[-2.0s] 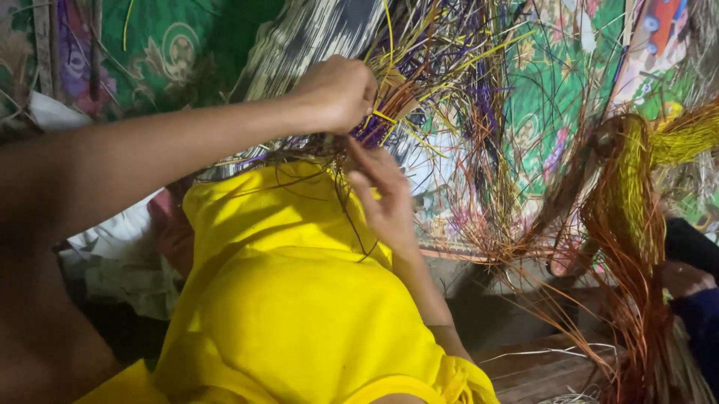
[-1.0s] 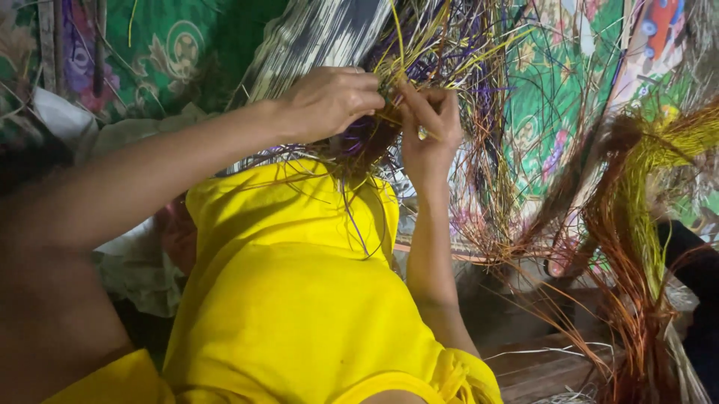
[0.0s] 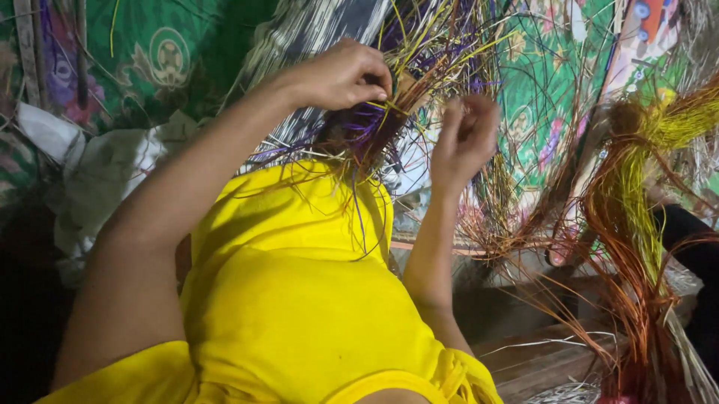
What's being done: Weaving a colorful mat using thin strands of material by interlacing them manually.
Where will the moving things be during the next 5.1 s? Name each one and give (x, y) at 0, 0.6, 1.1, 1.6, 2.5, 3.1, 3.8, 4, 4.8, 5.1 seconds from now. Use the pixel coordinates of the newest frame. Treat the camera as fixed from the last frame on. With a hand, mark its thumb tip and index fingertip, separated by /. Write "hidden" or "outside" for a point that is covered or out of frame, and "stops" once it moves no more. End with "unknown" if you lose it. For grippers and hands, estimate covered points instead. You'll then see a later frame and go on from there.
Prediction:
colorful woven strand piece on a cardboard form: (379, 114) (376, 114) (369, 120) (372, 113) (366, 122) (355, 122) (363, 107) (371, 107) (358, 108) (368, 118)
left hand: (378, 97)/(384, 94) (376, 99)/(380, 96) (361, 110)/(365, 103) (359, 111)/(355, 108) (331, 121)/(336, 96) (329, 117)/(334, 99) (315, 99)/(311, 80) (331, 97)/(318, 91) (345, 105)/(344, 74) (348, 115)/(356, 85)
right hand: (454, 98)/(463, 96) (378, 142)/(398, 103) (380, 137)/(386, 137) (371, 124)/(369, 130) (406, 108)/(384, 91) (382, 97)/(368, 79) (421, 105)/(424, 110) (373, 209)/(372, 216) (343, 141)/(351, 140) (395, 94)/(384, 96)

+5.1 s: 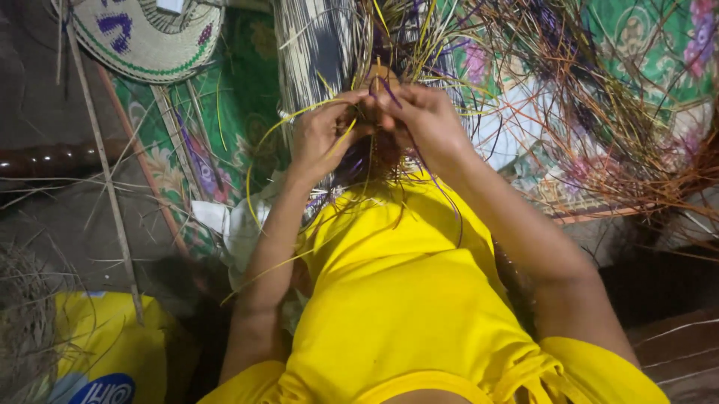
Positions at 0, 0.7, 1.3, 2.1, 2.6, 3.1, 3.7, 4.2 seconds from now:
left hand: (371, 129)/(364, 102) (365, 128)/(357, 100) (378, 127)/(362, 91) (369, 116)/(353, 86) (370, 117)/(352, 87) (368, 128)/(356, 92) (360, 125)/(344, 81) (369, 128)/(340, 88)
right hand: (385, 95)/(377, 102) (371, 95)/(362, 75) (370, 174)/(369, 172) (376, 164)/(383, 160) (406, 172)/(401, 169) (381, 23)/(374, 17) (375, 93)/(379, 88) (375, 161)/(375, 162)

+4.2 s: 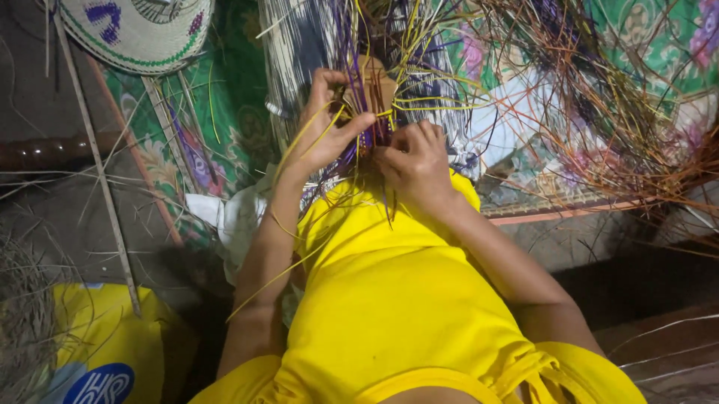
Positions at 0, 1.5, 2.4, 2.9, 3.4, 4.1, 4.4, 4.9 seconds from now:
right hand: (379, 155)/(379, 155) (409, 74)/(407, 69) (388, 108)/(379, 101) (414, 97)/(405, 81) (378, 87)/(373, 85) (387, 133)/(379, 126) (398, 131)/(388, 111) (387, 81)/(379, 78)

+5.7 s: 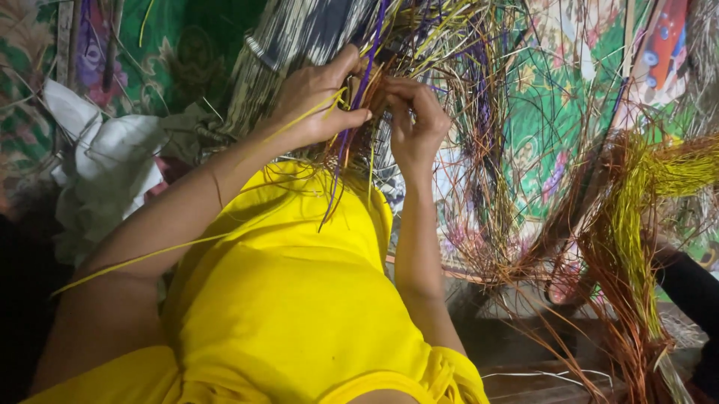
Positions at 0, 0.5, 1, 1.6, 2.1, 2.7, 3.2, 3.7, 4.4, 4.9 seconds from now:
colorful woven strand piece on a cardboard form: (362, 118) (360, 115) (359, 113) (346, 114) (352, 119) (360, 113) (370, 123) (358, 110) (332, 105) (336, 104)
left hand: (361, 117)/(359, 68) (362, 114)/(348, 69) (354, 113)/(341, 61) (349, 110)/(328, 56) (355, 121)/(328, 91) (351, 122)/(343, 110) (359, 113)/(354, 108) (338, 82)/(333, 79) (298, 69)/(293, 75) (321, 74)/(314, 84)
right hand: (393, 94)/(386, 88) (351, 157)/(349, 150) (392, 96)/(389, 96) (381, 113)/(377, 109) (360, 139)/(360, 133) (306, 130)/(309, 132) (392, 158)/(382, 148) (366, 131)/(378, 111) (353, 131)/(357, 116) (343, 129)/(355, 107)

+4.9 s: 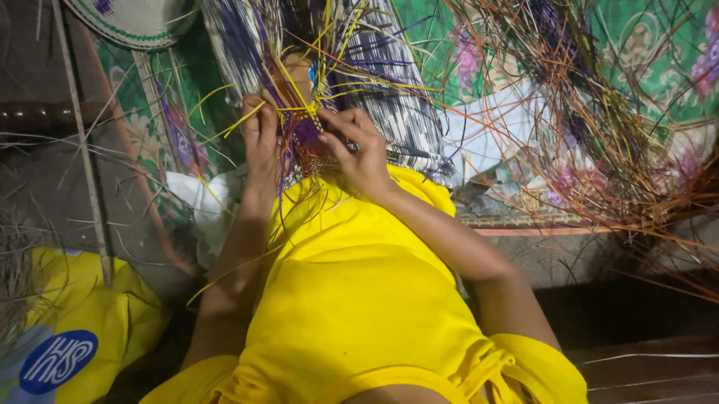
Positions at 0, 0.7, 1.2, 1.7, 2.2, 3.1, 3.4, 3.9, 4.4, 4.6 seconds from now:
colorful woven strand piece on a cardboard form: (300, 119) (301, 123) (304, 124) (310, 121) (310, 121) (307, 114) (314, 115) (320, 117) (340, 116) (355, 115)
left hand: (268, 104)/(275, 112) (265, 111)/(269, 113) (306, 128)/(290, 114) (312, 123)/(294, 116) (319, 123)/(303, 116) (333, 123)/(307, 115) (335, 123)/(319, 116) (340, 130)/(338, 121) (311, 99)/(328, 120) (353, 113)/(351, 110)
right hand: (323, 135)/(319, 113) (328, 128)/(323, 115) (311, 120)/(310, 117) (357, 96)/(371, 107) (338, 96)/(330, 92) (367, 198)/(364, 204) (355, 169)/(351, 175) (325, 135)/(319, 141) (312, 138)/(310, 141) (360, 121)/(360, 112)

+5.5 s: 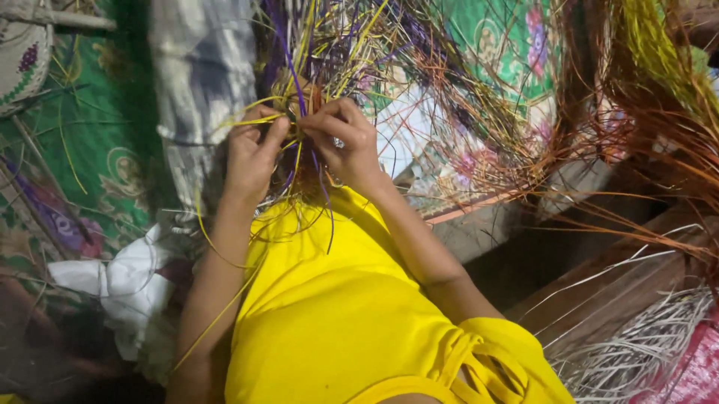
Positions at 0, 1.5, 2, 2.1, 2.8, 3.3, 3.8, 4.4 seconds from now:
colorful woven strand piece on a cardboard form: (306, 132) (322, 120) (320, 119) (322, 119) (306, 125) (312, 121) (309, 119) (307, 118)
left hand: (286, 121)/(287, 123) (321, 127)/(312, 119) (326, 127)/(317, 126) (325, 127)/(318, 133) (276, 146)/(286, 150) (309, 130)/(305, 128) (313, 159)/(322, 148) (281, 92)/(294, 76)
right hand: (307, 125)/(301, 126) (345, 106)/(338, 108) (338, 107)/(336, 108) (338, 108)/(337, 108) (331, 111)/(324, 108) (319, 109)/(323, 99) (325, 102)/(320, 100) (317, 110)/(313, 107)

